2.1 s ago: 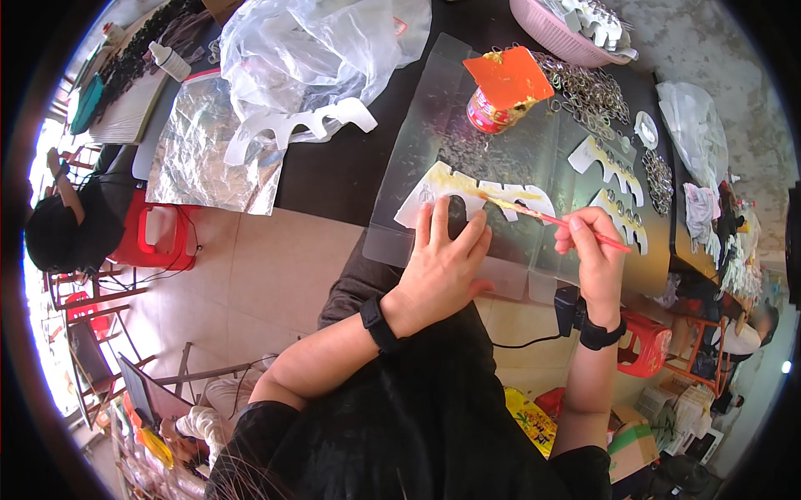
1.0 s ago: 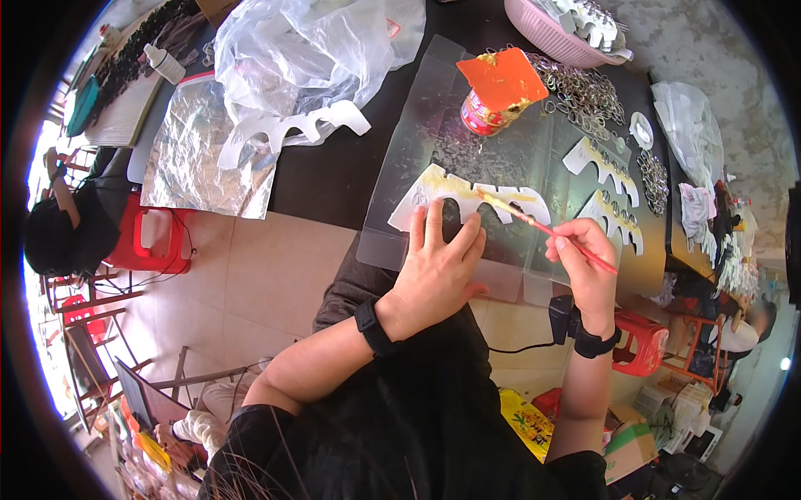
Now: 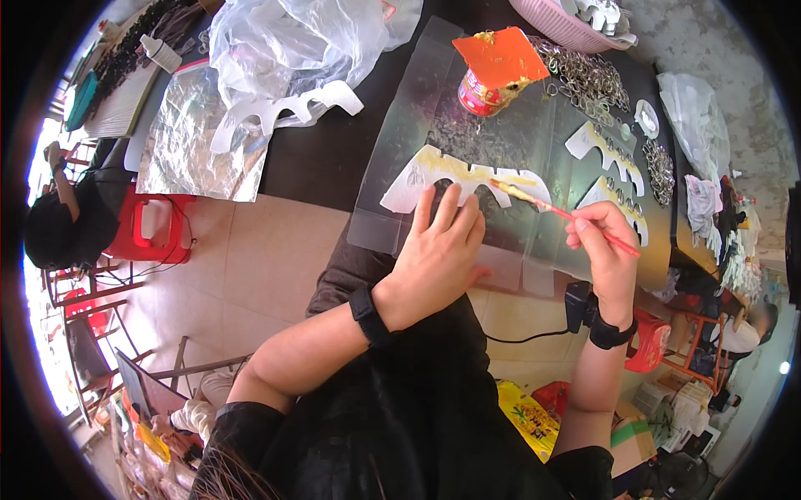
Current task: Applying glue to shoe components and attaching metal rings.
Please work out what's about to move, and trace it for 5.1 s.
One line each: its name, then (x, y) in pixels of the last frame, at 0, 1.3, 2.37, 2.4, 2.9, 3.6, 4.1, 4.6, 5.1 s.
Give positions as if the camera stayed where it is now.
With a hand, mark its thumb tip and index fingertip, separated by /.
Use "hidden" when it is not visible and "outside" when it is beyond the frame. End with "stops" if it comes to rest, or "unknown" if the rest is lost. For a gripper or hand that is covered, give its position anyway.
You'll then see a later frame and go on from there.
red-handled glue brush: (563, 215) (587, 119) (595, 136) (595, 137) (593, 140) (607, 128) (580, 199) (567, 203) (577, 199)
left hand: (480, 270)/(479, 216) (474, 126)/(487, 89) (482, 84)/(479, 87) (482, 86)/(480, 88) (482, 81)/(485, 69) (465, 277)/(474, 251) (498, 269)/(508, 219) (502, 275)/(509, 223) (500, 275)/(508, 224)
right hand: (579, 220)/(574, 216) (599, 114)/(592, 116) (624, 129)/(606, 137) (629, 132)/(609, 141) (623, 140)/(608, 145) (648, 157)/(629, 147) (618, 201)/(603, 203) (594, 195)/(581, 201) (602, 199)/(592, 202)

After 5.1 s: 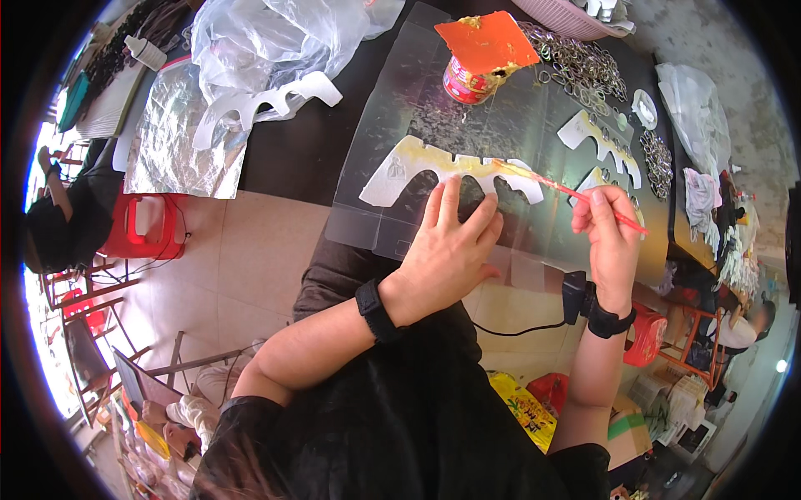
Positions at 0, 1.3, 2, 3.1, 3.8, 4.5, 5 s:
red-handled glue brush: (571, 192) (605, 199) (566, 193) (576, 209) (577, 213) (578, 207) (583, 215)
right hand: (597, 193)/(586, 195) (650, 211)/(632, 215) (590, 195)/(581, 195) (594, 215)/(587, 212) (591, 226)/(587, 218) stops

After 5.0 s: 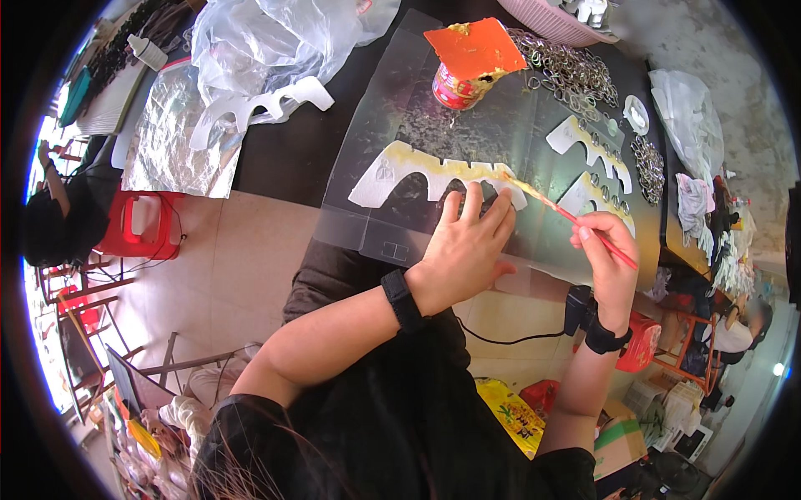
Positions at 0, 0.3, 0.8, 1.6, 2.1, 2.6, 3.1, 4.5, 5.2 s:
red-handled glue brush: (569, 217) (571, 214) (578, 214) (578, 212) (578, 209) (571, 207) (564, 195) (566, 207) (569, 211)
right hand: (581, 228)/(577, 219) (584, 227)/(581, 220) (590, 226)/(586, 218) (591, 219)/(586, 212) (588, 215)/(584, 211) (583, 214)/(577, 209) (571, 204)/(567, 197) (573, 213)/(570, 208) (572, 217)/(571, 211)

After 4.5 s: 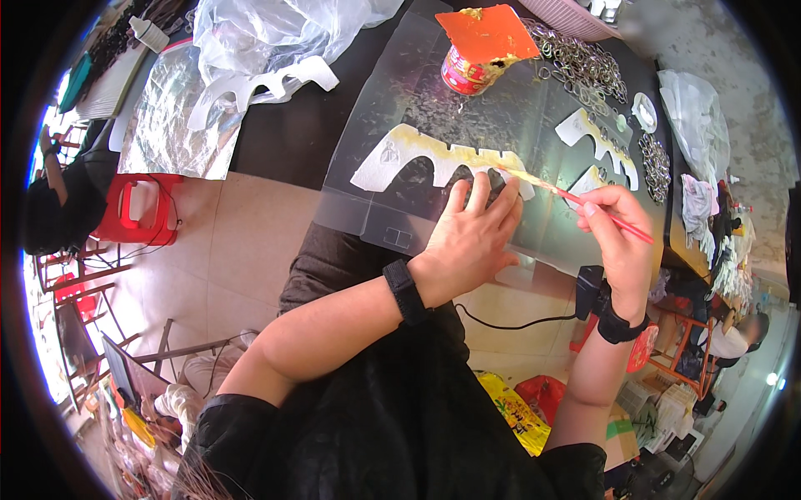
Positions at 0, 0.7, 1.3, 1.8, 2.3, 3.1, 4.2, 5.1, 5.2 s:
red-handled glue brush: (576, 200) (578, 205) (577, 198) (559, 181) (558, 182) (553, 188) (553, 191) (571, 206) (574, 200)
right hand: (583, 207)/(580, 202) (581, 211)/(581, 205) (589, 201)/(583, 198) (566, 181)/(560, 178) (566, 180)/(558, 180) (560, 187)/(554, 185) (561, 193)/(555, 190) (579, 211)/(576, 205) (582, 209)/(580, 204)

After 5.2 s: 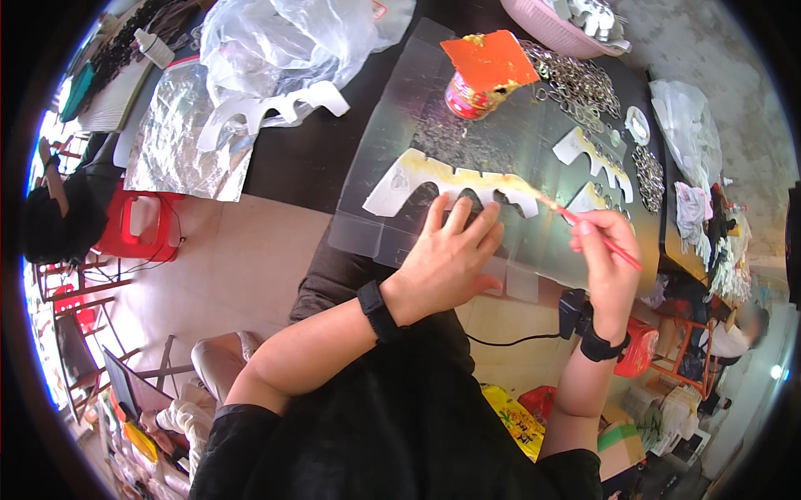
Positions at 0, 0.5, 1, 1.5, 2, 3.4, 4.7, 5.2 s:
red-handled glue brush: (572, 217) (536, 207) (516, 202) (523, 200) (510, 200) (521, 205) stops
left hand: (489, 282)/(496, 229) (448, 267)/(450, 218) (449, 280)/(454, 228) (449, 281)/(456, 228) unknown
right hand: (580, 225)/(578, 221) (547, 210)/(540, 203) (523, 202)/(518, 200) (528, 201)/(523, 199) (518, 210)/(516, 202) (540, 215)/(535, 206) (538, 217)/(532, 204) (535, 225)/(530, 216)

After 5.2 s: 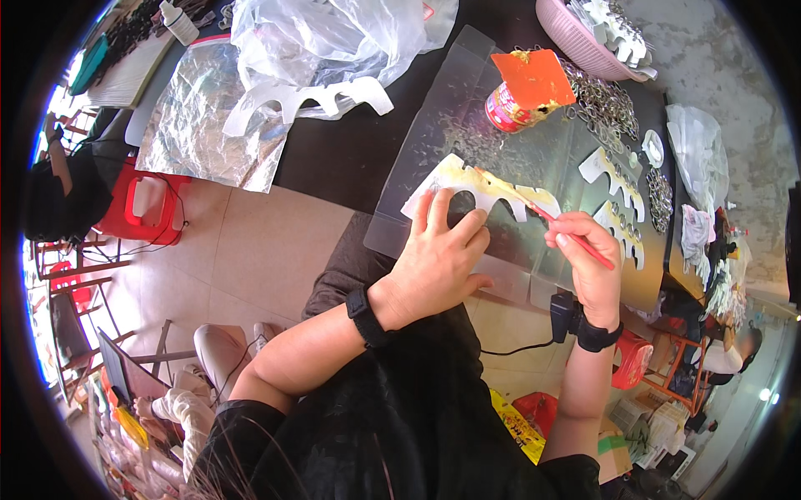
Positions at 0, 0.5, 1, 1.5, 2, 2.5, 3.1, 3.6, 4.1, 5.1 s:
red-handled glue brush: (546, 216) (557, 210) (536, 207) (534, 208) (532, 205) (534, 210) (544, 212) (623, 170) (570, 137) (529, 152)
right hand: (560, 240)/(557, 230) (572, 237)/(570, 226) (545, 224)/(539, 215) (549, 214)/(540, 210) (544, 209)/(535, 205) (554, 215)/(545, 211) (561, 214)/(549, 211) (667, 175)/(643, 175) (582, 122)/(575, 122) (644, 193)/(648, 188)

